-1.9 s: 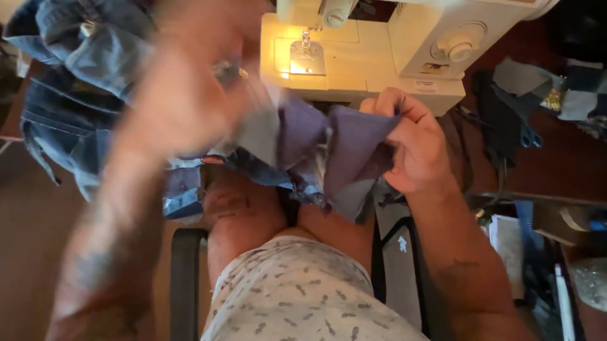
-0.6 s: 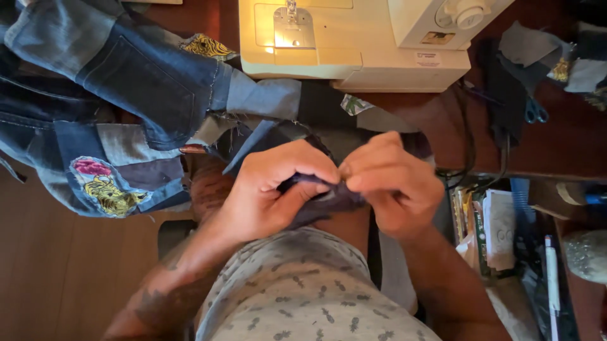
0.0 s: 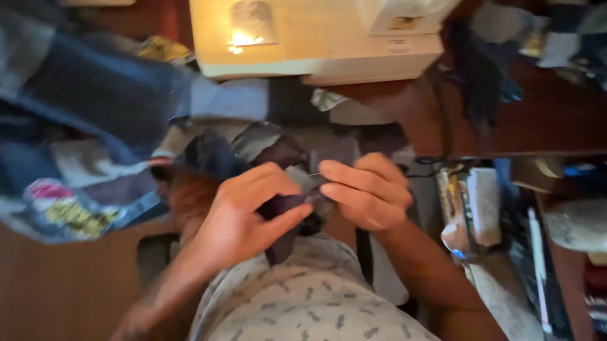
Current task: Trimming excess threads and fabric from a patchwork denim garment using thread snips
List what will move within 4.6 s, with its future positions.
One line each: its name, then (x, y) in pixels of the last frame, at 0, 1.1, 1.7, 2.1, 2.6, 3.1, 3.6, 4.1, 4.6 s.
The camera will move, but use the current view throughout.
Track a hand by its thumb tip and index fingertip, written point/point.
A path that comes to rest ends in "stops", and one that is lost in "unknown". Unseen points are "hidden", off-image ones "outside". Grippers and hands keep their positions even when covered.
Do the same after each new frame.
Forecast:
purple and grey patchwork fabric piece: (292, 204) (235, 167) (148, 103) (163, 105) (185, 122) (263, 218) (278, 225) (284, 220) (254, 133)
blue thread snips: hidden (437, 78) (297, 181) (304, 166) (364, 148) (342, 151) (374, 167) (375, 160) (342, 157)
left hand: (308, 207)/(297, 198) (237, 215)/(247, 206) (212, 186)/(240, 155) (226, 187)/(244, 161) (242, 186)/(275, 155) (264, 214)/(280, 222) (265, 226)/(289, 216) (247, 220)/(261, 232) (286, 200)/(290, 185)
right hand: (340, 194)/(322, 188) (449, 87)/(444, 88) (264, 211)/(287, 186) (265, 200)/(294, 173) (335, 180)/(375, 135) (320, 210)/(305, 155) (343, 209)/(339, 182) (338, 190)/(351, 154) (309, 196)/(324, 175)

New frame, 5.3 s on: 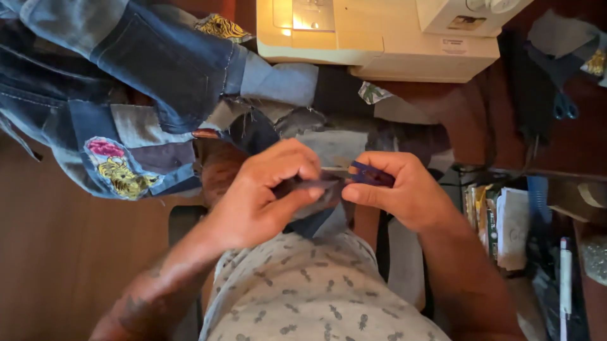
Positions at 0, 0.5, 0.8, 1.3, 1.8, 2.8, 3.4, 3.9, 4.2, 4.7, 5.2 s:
purple and grey patchwork fabric piece: (321, 204) (323, 202) (305, 210) (317, 221) (322, 222) (331, 223) (331, 225) (325, 231) (328, 232) stops
blue thread snips: (362, 173) (368, 168) (369, 185) (376, 196) (379, 200) (397, 203) (432, 187) (411, 172) (388, 205) (373, 200) (369, 203)
left hand: (320, 186)/(314, 194) (321, 189)/(324, 187) (314, 187)/(322, 190) (322, 195)/(326, 196) (326, 198)/(328, 199) (323, 201)/(314, 195) (293, 200)/(299, 213) (292, 195)/(297, 214) (302, 192)/(315, 211) (308, 192)/(342, 194) (313, 197)/(349, 197)
right hand: (345, 191)/(359, 190) (349, 180)/(359, 178) (359, 200)/(358, 170) (368, 208)/(365, 183) (370, 205)/(365, 189) (347, 202)/(376, 210) (369, 196)/(402, 205) (412, 198)/(408, 191) (392, 220)/(382, 193) (376, 219)/(363, 183) (373, 213)/(359, 193)

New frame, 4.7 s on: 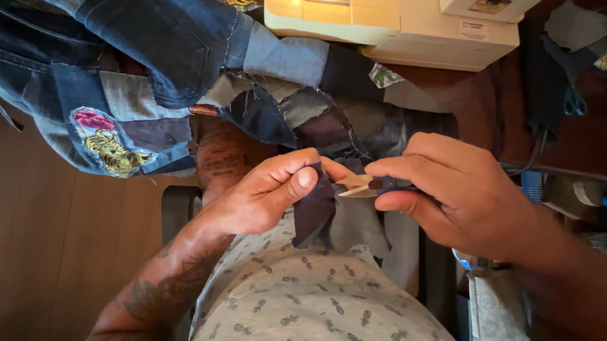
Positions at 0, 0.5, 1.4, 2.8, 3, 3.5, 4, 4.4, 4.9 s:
purple and grey patchwork fabric piece: (334, 216) (335, 216) (337, 219) (327, 197) (336, 195) (342, 205) (326, 219) stops
blue thread snips: (381, 186) (377, 188) (378, 189) (395, 183) (412, 170) (403, 171) (398, 188) (378, 193) (375, 196)
left hand: (313, 174)/(348, 178) (319, 179)/(354, 181) (320, 184)/(355, 184) (296, 156)/(340, 154) (294, 154)/(304, 169) (331, 195)/(323, 204) (322, 200)/(323, 214) (326, 196)/(322, 213) (325, 203)/(330, 215)
right hand: (383, 206)/(372, 167) (382, 199)/(366, 177) (377, 199)/(362, 181) (369, 188)/(370, 184) (382, 174)/(385, 175) (375, 177)/(379, 179) (403, 206)/(393, 167) (379, 210)/(376, 178) (375, 209)/(377, 183)

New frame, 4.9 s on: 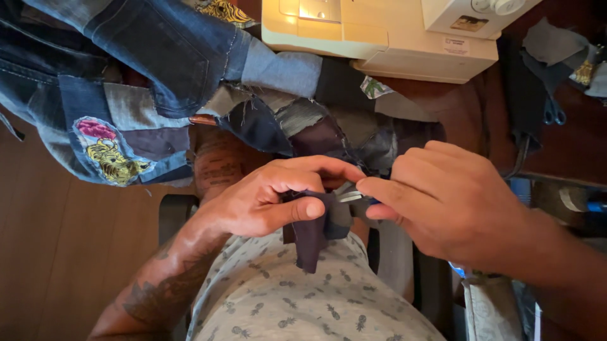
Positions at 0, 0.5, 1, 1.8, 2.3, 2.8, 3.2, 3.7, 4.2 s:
purple and grey patchwork fabric piece: (322, 222) (326, 223) (324, 224) (331, 196) (333, 224) (310, 223) (304, 239) (331, 219) (343, 227)
blue thread snips: (368, 197) (371, 196) (368, 197) (388, 178) (380, 195) (412, 174) (399, 200) (404, 220) (409, 199)
left hand: (320, 204)/(326, 217) (317, 208)/(331, 223) (314, 210)/(320, 227) (312, 202)/(316, 171) (323, 199)/(325, 209) (324, 192)/(305, 202) (309, 216)/(292, 232) (323, 221)/(308, 226) (322, 219)/(314, 220)
right hand: (368, 210)/(369, 185) (372, 201)/(375, 186) (370, 203)/(373, 191) (371, 187)/(371, 181) (368, 193)/(363, 194) (404, 196)/(413, 180) (412, 216)/(393, 185) (398, 235)/(386, 201) (398, 213)/(364, 187)

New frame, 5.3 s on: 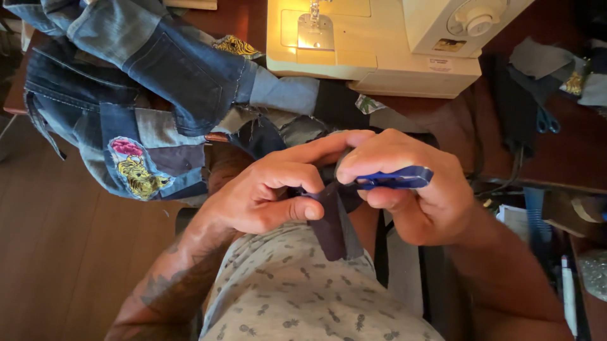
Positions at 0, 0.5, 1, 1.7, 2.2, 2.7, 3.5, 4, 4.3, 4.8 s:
purple and grey patchwork fabric piece: (334, 216) (338, 209) (337, 204) (328, 188) (340, 219) (332, 221) (341, 224) (340, 227) (340, 227) (338, 233)
blue thread snips: (389, 179) (407, 172) (400, 146) (383, 157) (442, 148) (395, 185) (411, 153) (398, 150) (402, 144) (396, 151)
left hand: (317, 209)/(319, 218) (313, 217)/(312, 226) (292, 202)/(288, 214) (329, 180)/(324, 177) (327, 207)/(317, 204) (329, 207)/(315, 200) (348, 207)/(333, 201) (347, 208)/(332, 201) (345, 215)/(330, 207) (340, 215)/(329, 210)
right hand: (381, 192)/(351, 172) (391, 188)/(368, 161) (376, 157)/(377, 155) (365, 160)/(366, 157) (411, 141)/(381, 151) (354, 187)/(351, 170) (384, 136)/(369, 170) (369, 130)/(367, 169) (380, 125)/(366, 167) (374, 135)/(369, 175)

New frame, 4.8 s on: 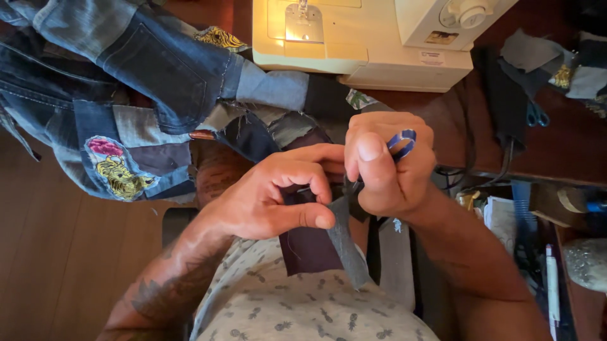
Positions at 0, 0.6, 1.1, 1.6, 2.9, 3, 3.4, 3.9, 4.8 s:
purple and grey patchwork fabric piece: (330, 237) (329, 231) (327, 226) (321, 205) (322, 183) (326, 181) (337, 181) (340, 186) (334, 198)
blue thread snips: (391, 152) (402, 151) (410, 146) (431, 178) (383, 111) (374, 113) (375, 103) (387, 112) (394, 122)
left hand: (333, 219)/(321, 212) (316, 227)/(312, 220) (302, 223)/(300, 221) (296, 189)/(294, 193) (308, 192)/(294, 195) (309, 191)/(281, 192) (321, 190)/(294, 191) (329, 190)/(300, 194) (328, 205)/(292, 198)
right hand: (367, 136)/(362, 176) (376, 138)/(359, 174) (390, 133)/(371, 168) (360, 166)/(400, 181) (367, 98)/(345, 142) (359, 87)/(339, 135) (358, 90)/(335, 128) (384, 82)/(358, 131) (406, 88)/(364, 138)

